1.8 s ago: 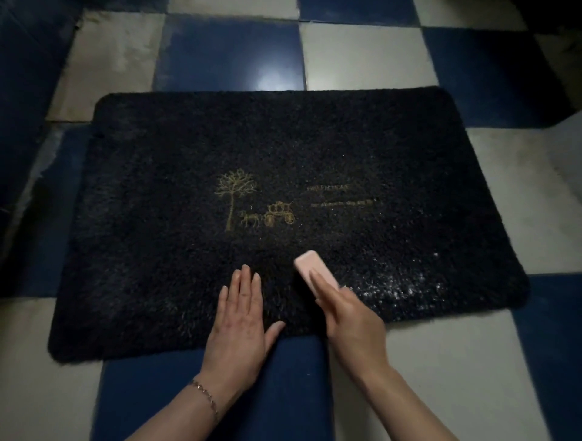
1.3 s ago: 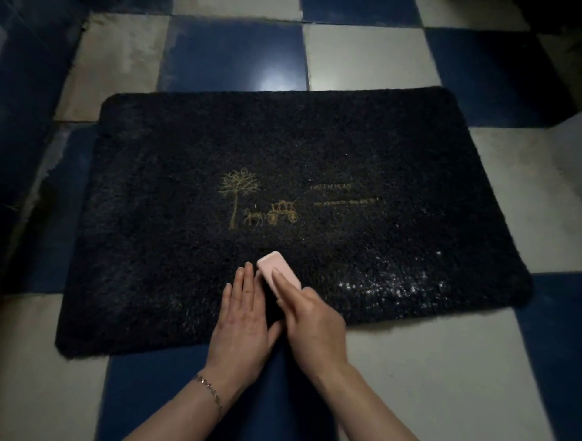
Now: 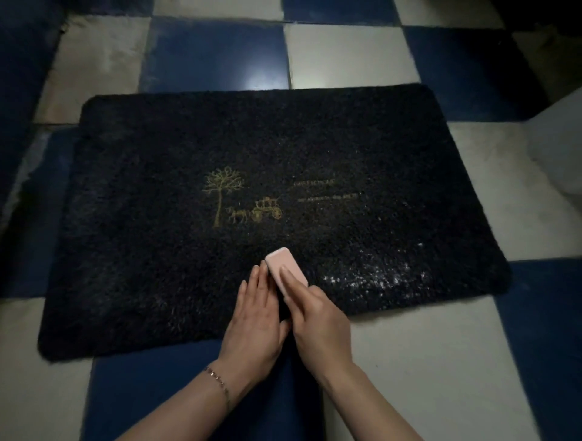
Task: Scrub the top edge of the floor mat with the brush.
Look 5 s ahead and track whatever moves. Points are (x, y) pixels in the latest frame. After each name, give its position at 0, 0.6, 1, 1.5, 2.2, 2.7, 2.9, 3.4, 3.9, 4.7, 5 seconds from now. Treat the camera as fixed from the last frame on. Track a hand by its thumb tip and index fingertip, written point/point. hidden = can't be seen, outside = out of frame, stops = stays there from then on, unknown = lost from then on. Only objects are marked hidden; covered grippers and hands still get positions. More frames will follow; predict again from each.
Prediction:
pink scrub brush: (286, 271) (300, 279) (348, 292) (312, 272) (333, 263) (302, 278) (358, 281) (331, 291) (373, 298) (380, 286) (327, 293)
left hand: (289, 316)/(272, 268) (285, 316)/(270, 275) (288, 315)/(267, 276) (292, 314)/(270, 273) (298, 310)/(274, 269) (286, 305)/(272, 267) (290, 305)/(273, 267) (291, 308)/(276, 262) (298, 299)/(281, 256) (292, 298)/(278, 261) (290, 299)/(279, 262)
right hand: (285, 296)/(279, 269) (296, 307)/(292, 277) (344, 320)/(344, 288) (312, 297)/(309, 269) (333, 287)/(329, 260) (295, 303)/(294, 274) (355, 305)/(357, 274) (335, 318)/(328, 286) (369, 318)/(382, 300) (378, 313)/(381, 284) (326, 323)/(325, 291)

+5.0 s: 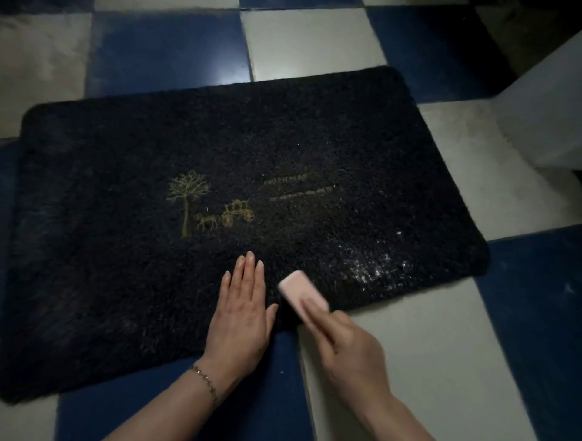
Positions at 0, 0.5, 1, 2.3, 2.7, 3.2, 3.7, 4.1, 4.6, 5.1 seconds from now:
pink scrub brush: (304, 296) (351, 280) (334, 273) (292, 287) (275, 299) (319, 283) (347, 303) (281, 316) (264, 324) (290, 309)
left hand: (269, 304)/(254, 267) (271, 303)/(253, 267) (272, 306)/(254, 267) (263, 314)/(246, 274) (271, 322)/(250, 270) (280, 324)/(248, 272) (288, 335)/(251, 270) (279, 340)/(250, 269) (268, 351)/(249, 270) (273, 340)/(242, 264)
right hand: (305, 327)/(302, 294) (349, 311)/(349, 279) (339, 300)/(335, 270) (300, 315)/(291, 286) (275, 327)/(271, 295) (317, 314)/(312, 286) (347, 334)/(346, 306) (284, 347)/(278, 313) (266, 361)/(260, 324) (291, 344)/(284, 308)

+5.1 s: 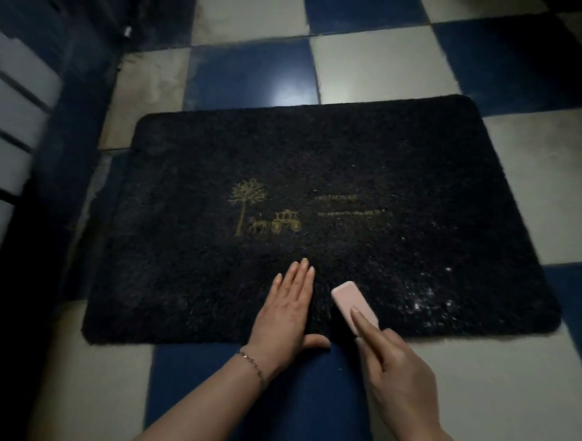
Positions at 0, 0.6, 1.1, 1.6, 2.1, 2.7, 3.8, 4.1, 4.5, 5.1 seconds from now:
pink scrub brush: (355, 307) (380, 307) (410, 310) (374, 298) (377, 294) (377, 298) (412, 275) (363, 282) (432, 274) (419, 280)
left hand: (333, 337)/(309, 262) (336, 335)/(310, 262) (343, 329)/(314, 262) (354, 334)/(325, 279) (368, 320)/(344, 263) (358, 328)/(339, 265) (368, 326)/(338, 262) (355, 328)/(329, 261) (367, 326)/(329, 261) (378, 330)/(340, 257)
right hand: (354, 342)/(350, 306) (379, 345)/(377, 302) (413, 351)/(413, 302) (383, 327)/(374, 296) (378, 324)/(375, 292) (377, 326)/(373, 295) (412, 298)/(410, 272) (361, 307)/(357, 278) (430, 298)/(429, 272) (425, 304)/(416, 276)

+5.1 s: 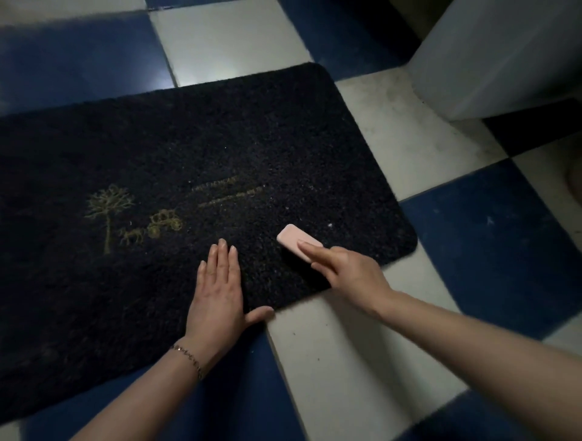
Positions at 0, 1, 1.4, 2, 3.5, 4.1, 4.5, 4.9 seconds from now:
pink scrub brush: (301, 244) (306, 258) (293, 290) (326, 246) (305, 279) (324, 263) (348, 240) (343, 227)
left hand: (275, 302)/(227, 243) (286, 303)/(251, 245) (276, 298)/(250, 242) (292, 294)/(250, 242) (294, 291)/(252, 241) (301, 293)/(254, 240) (303, 292)/(253, 241) (302, 279)/(267, 230)
right hand: (310, 263)/(297, 241) (313, 280)/(299, 255) (305, 313)/(283, 286) (330, 269)/(317, 242) (316, 302)/(296, 273) (333, 290)/(316, 259) (353, 260)/(345, 233) (345, 248)/(338, 219)

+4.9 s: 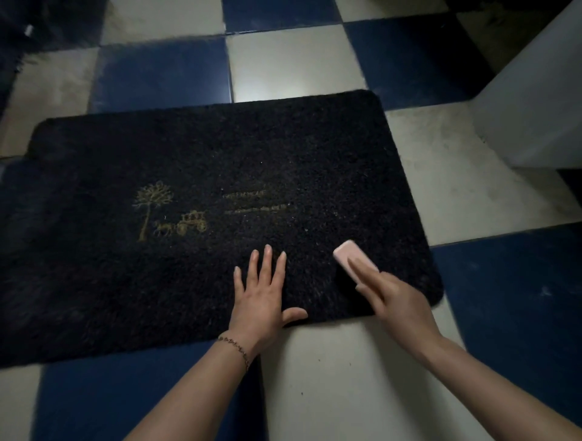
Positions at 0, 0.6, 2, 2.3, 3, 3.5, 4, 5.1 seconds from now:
pink scrub brush: (356, 263) (358, 252) (338, 248) (321, 298) (312, 300) (365, 279) (303, 292) (346, 235)
left hand: (306, 306)/(281, 249) (305, 306)/(280, 250) (308, 320)/(282, 251) (307, 321)/(281, 250) (301, 318)/(280, 250) (308, 317)/(271, 250) stops
right hand: (355, 285)/(352, 254) (359, 272)/(353, 242) (339, 267)/(332, 239) (334, 325)/(312, 293) (322, 328)/(304, 295) (363, 303)/(358, 273) (306, 315)/(296, 283) (347, 256)/(339, 229)

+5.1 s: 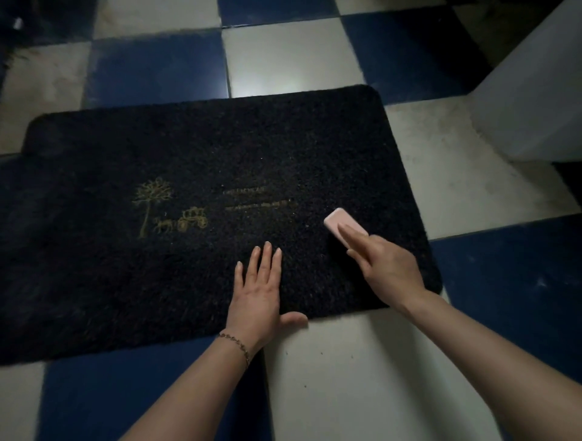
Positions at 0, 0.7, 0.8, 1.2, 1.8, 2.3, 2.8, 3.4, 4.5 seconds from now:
pink scrub brush: (346, 229) (348, 254) (335, 291) (370, 233) (338, 241) (342, 234) (385, 245) (315, 297) (436, 263)
left hand: (310, 311)/(273, 245) (311, 310)/(273, 245) (311, 311)/(273, 244) (310, 310)/(274, 245) (310, 313)/(274, 245) (308, 320)/(274, 245) (314, 316)/(277, 245) (308, 312)/(289, 246) (342, 305)/(313, 250)
right hand: (347, 251)/(339, 223) (349, 279)/(338, 251) (348, 327)/(326, 291) (370, 251)/(365, 224) (338, 259)/(331, 231) (340, 252)/(335, 224) (382, 266)/(380, 236) (319, 323)/(306, 291) (435, 281)/(435, 252)

